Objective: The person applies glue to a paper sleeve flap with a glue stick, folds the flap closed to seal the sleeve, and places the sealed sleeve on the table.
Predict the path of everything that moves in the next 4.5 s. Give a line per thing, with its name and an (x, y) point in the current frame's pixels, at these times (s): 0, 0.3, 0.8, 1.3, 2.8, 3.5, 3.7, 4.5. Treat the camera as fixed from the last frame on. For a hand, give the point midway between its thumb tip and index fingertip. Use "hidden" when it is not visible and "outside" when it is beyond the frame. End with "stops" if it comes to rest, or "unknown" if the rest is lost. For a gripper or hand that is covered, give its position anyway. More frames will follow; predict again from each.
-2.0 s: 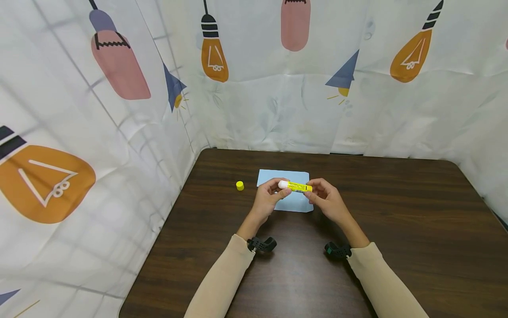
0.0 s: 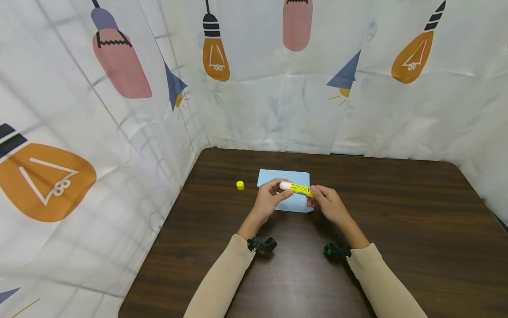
yellow glue stick: (297, 188) (297, 188) (297, 188) (298, 189) (302, 192) (307, 192) (308, 191) (311, 189)
left hand: (285, 189) (285, 189) (285, 190) (286, 191) (287, 195) (276, 193) (277, 195) (277, 201)

